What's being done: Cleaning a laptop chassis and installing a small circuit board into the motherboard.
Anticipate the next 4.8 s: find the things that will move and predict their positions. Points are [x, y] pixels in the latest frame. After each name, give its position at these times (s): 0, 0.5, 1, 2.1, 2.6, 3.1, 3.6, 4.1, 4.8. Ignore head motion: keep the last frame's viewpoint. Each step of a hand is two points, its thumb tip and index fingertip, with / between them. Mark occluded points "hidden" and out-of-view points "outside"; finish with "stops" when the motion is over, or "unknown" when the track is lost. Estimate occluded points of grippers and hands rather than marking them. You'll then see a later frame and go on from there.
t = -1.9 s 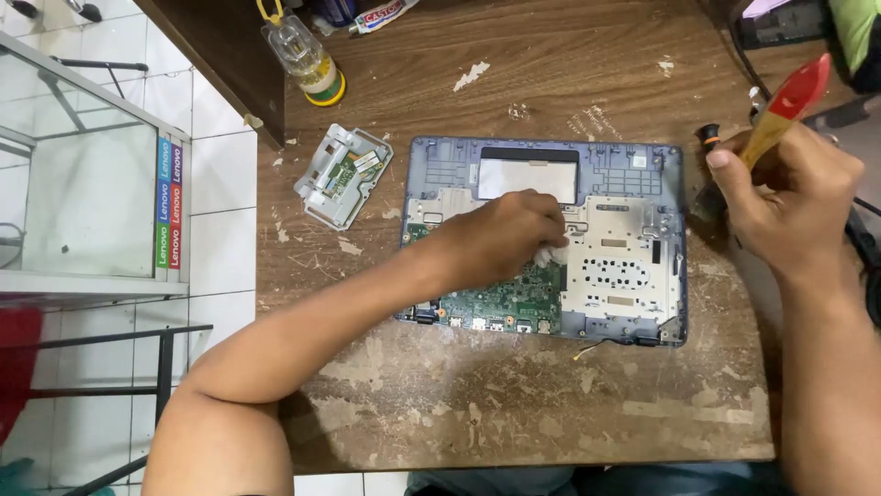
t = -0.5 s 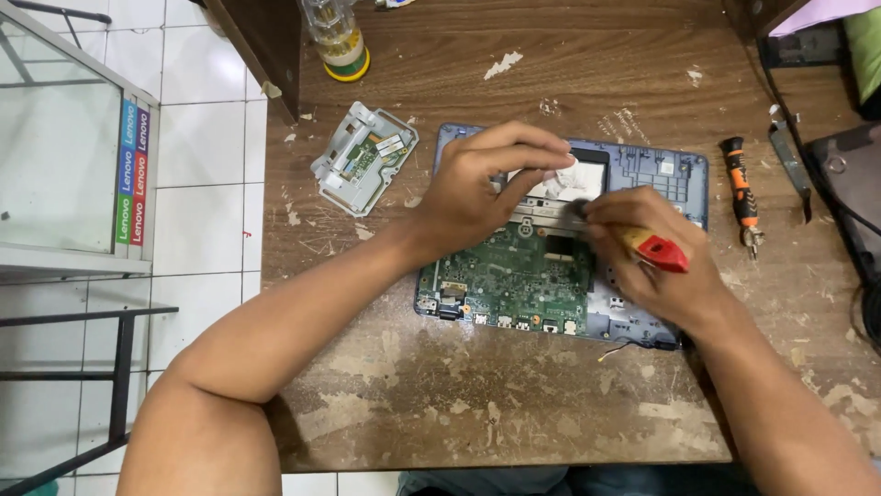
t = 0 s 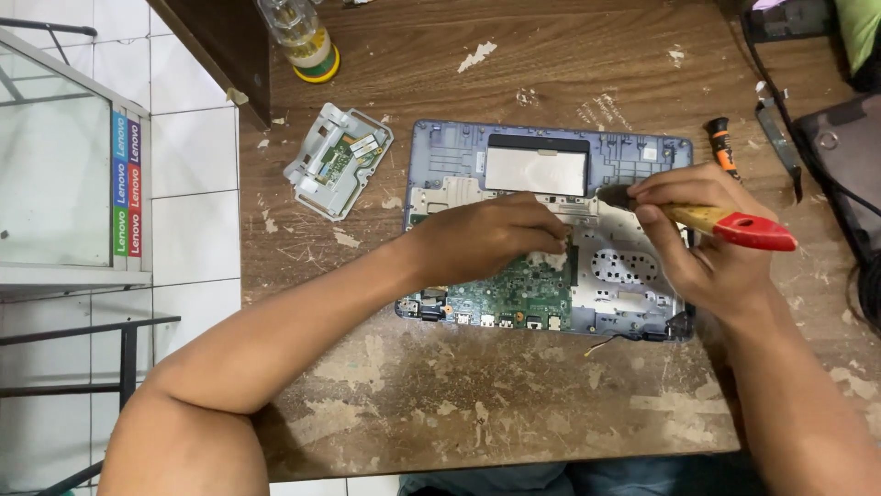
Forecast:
wooden paintbrush with red tip: [695, 216] [699, 231] [651, 263] [654, 225] [672, 223] [684, 221] [748, 147] [711, 160] [723, 138]
crumpled white tissue: [551, 258] hidden hidden [559, 206] [553, 213] [509, 136] [507, 127] [462, 80] [429, 45]
left hand: [531, 242]/[563, 253] [525, 180]/[547, 181] [532, 188]/[547, 179] [537, 207]/[553, 198] [540, 215]/[561, 197] [509, 145]/[502, 110] [498, 134]/[492, 107] [440, 91]/[448, 87] [388, 174]/[336, 110]
right hand: [638, 203]/[645, 197] [634, 222]/[642, 215] [592, 269]/[594, 258] [610, 222]/[616, 225] [618, 219]/[624, 210] [628, 214]/[627, 216] [711, 159]/[715, 167] [691, 186]/[720, 145] [711, 165]/[729, 126]

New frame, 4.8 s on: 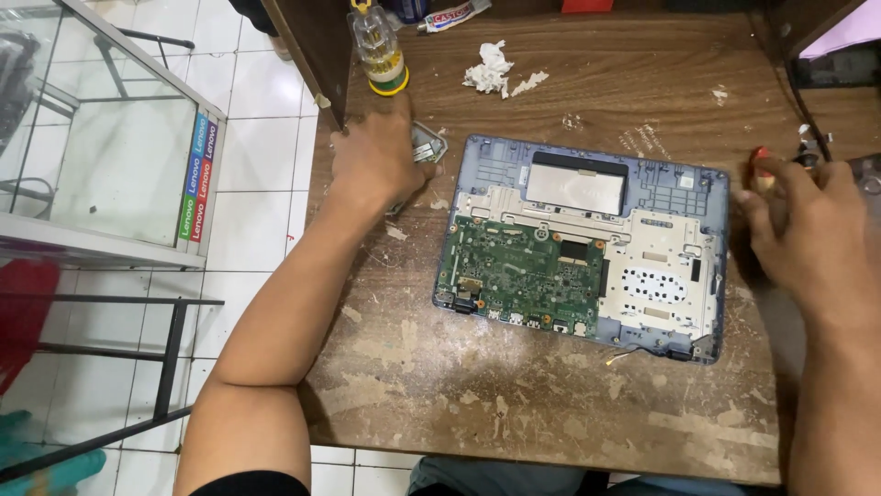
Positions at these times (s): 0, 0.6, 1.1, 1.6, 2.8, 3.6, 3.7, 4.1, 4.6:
wooden paintbrush with red tip: [760, 171] hidden hidden hidden [763, 216] [760, 253] [769, 274] [757, 348] [715, 395]
small green circuit board with white label: [424, 150] [434, 146] [443, 147] [449, 137] [638, 401] [655, 366] [650, 365] [630, 352] [604, 335]
blue laptop chassis with motherboard: [585, 244] [585, 244] [585, 244] [585, 244] [585, 244] [577, 199] stops
left hand: [440, 177]/[402, 117] [449, 179]/[422, 150] [449, 175]/[425, 159] [451, 156]/[431, 140] [626, 418]/[630, 385] [632, 363]/[653, 356] [636, 369]/[654, 358] [609, 367]/[628, 361] [597, 352]/[625, 339]
right hand: [747, 196]/[768, 161] [691, 197]/[690, 160] [695, 194]/[705, 160] [696, 193]/[709, 159] [791, 287]/[790, 290] [758, 302]/[786, 262] [767, 320]/[782, 288] [679, 369]/[708, 352] [637, 362]/[639, 352]

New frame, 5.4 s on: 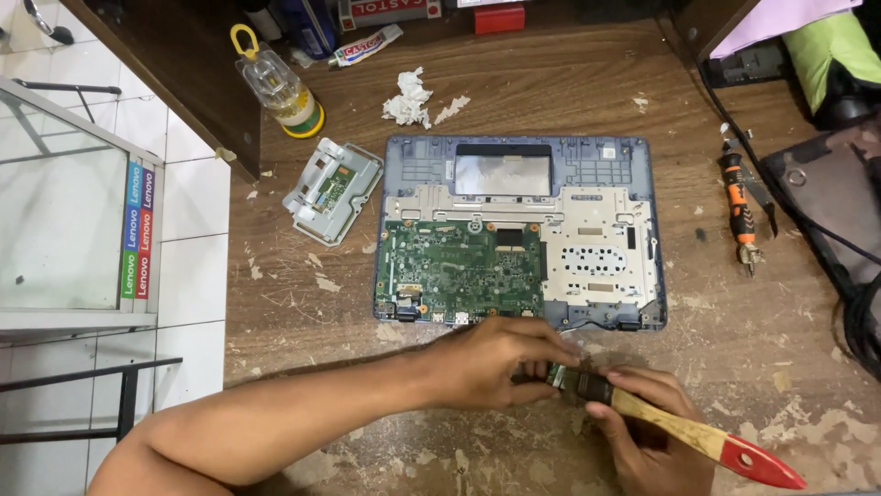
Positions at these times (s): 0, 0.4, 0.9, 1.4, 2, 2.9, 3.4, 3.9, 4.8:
wooden paintbrush with red tip: [681, 427] [676, 423] [669, 422] [664, 434] [666, 429] [674, 435] [674, 431] [679, 430] [683, 425]
right hand: [592, 398]/[608, 377] [586, 400]/[617, 376] [591, 382]/[606, 383] [577, 392]/[594, 387] [584, 390]/[600, 385] [583, 396]/[595, 392] [595, 386]/[607, 388] [605, 378]/[612, 385] [610, 376]/[616, 384]

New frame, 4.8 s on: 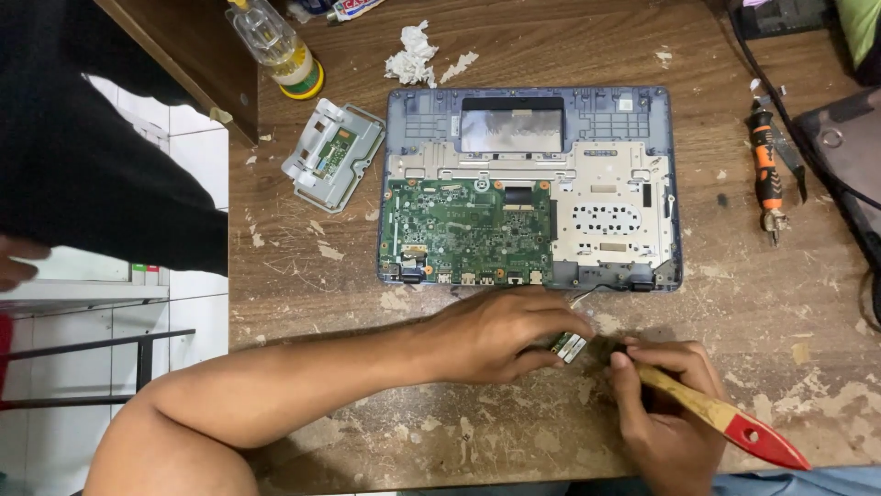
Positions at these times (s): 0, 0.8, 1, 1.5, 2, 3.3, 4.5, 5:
wooden paintbrush with red tip: [698, 404] [698, 416] [704, 410] [690, 406] [717, 420] [697, 411] [704, 408] [698, 424]
right hand: [623, 352]/[628, 361] [607, 368]/[621, 368] [620, 358]/[630, 363] [606, 361]/[613, 366] [632, 362]/[644, 364] [607, 362]/[619, 362] [625, 352]/[637, 353] [608, 378]/[625, 373]

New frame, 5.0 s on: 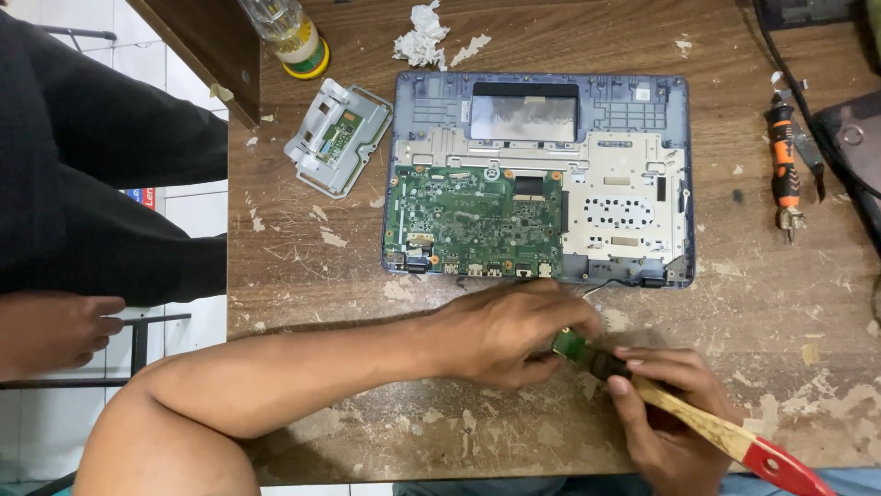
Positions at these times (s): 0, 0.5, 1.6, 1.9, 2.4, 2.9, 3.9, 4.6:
wooden paintbrush with red tip: [705, 423] [700, 409] [728, 417] [727, 428] [726, 427] [714, 423] [718, 431] [739, 430]
small green circuit board with white label: [569, 346] [569, 348] [583, 340] [591, 357] [588, 348] [588, 348] [589, 338] [594, 324]
left hand: [565, 358]/[594, 345] [566, 358]/[600, 328] [577, 356]/[595, 301] [570, 365]/[582, 345] [573, 363]/[587, 355] [580, 361]/[591, 335] [582, 351]/[588, 325] [586, 335]/[596, 309]
right hand: [614, 374]/[632, 369] [615, 359]/[624, 360] [677, 373]/[698, 378] [674, 386]/[700, 390] [669, 393]/[704, 390] [656, 388]/[686, 386] [645, 368]/[668, 373] [663, 372]/[691, 377]

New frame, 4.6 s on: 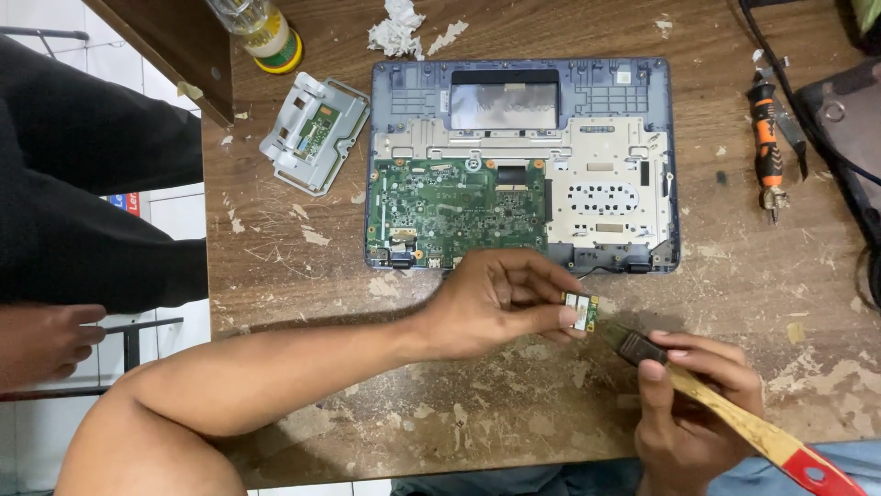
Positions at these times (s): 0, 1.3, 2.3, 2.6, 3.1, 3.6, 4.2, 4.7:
wooden paintbrush with red tip: [727, 411] [705, 420] [694, 423] [694, 424] [705, 407] [701, 414] [710, 418] [692, 427]
small green circuit board with white label: [581, 311] [566, 308] [563, 315] [562, 313] [572, 315] stops
left hand: [573, 324]/[583, 297] [557, 324]/[573, 304] [552, 320]/[579, 313] [550, 327]/[580, 312] [558, 335]/[573, 304] [555, 329]/[583, 308] [567, 332]/[567, 302] [569, 328]/[580, 308]
right hand: [651, 357]/[679, 360] [648, 380]/[667, 367] [627, 384]/[645, 368] [629, 384]/[646, 370] [633, 353]/[650, 346] [633, 361]/[651, 354] [634, 364]/[660, 355] [615, 381]/[635, 367]

